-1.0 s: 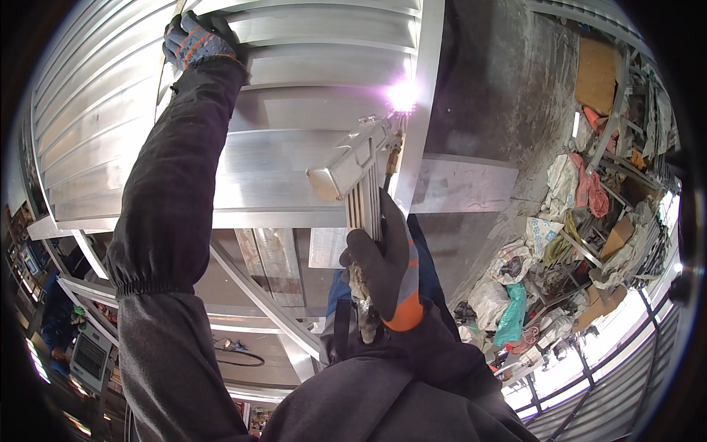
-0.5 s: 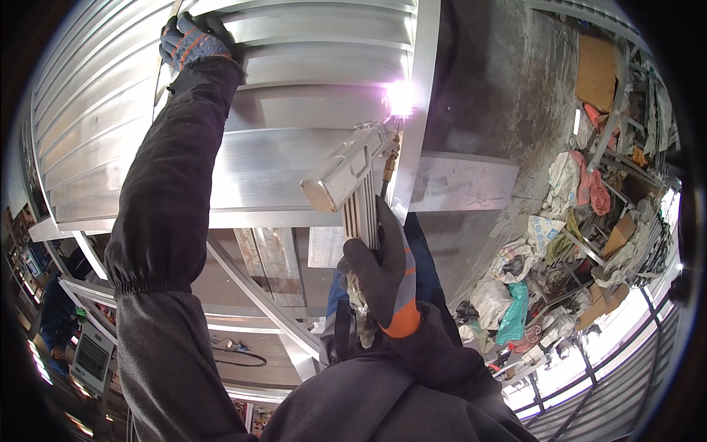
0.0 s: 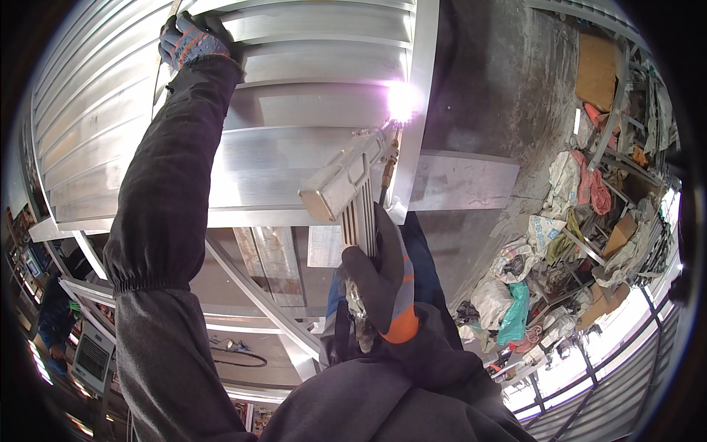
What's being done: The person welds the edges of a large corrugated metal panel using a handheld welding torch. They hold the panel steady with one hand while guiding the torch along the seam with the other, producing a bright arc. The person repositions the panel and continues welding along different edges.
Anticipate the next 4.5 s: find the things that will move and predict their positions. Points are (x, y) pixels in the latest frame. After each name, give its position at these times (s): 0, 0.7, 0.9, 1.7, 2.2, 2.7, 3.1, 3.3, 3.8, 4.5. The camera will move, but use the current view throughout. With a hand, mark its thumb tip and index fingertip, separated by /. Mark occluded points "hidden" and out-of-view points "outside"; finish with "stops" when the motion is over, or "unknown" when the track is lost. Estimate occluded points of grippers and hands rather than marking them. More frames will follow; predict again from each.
silver handheld laser welding torch: (355, 203) (353, 217) (354, 222) (345, 233) (504, 232) (525, 208) (432, 252) (361, 229) (342, 215) (345, 207)
left hand: (214, 15)/(185, 14) (225, 23)/(188, 17) (216, 11)/(180, 8) (207, 172)/(192, 155) unknown
right hand: (351, 252)/(368, 207) (352, 265)/(369, 219) (352, 271)/(373, 221) (348, 281)/(360, 230) (494, 254)/(484, 247) (514, 237)/(498, 202) (421, 254)/(415, 232) (349, 290)/(357, 229) (324, 277)/(344, 226) (331, 259)/(348, 217)

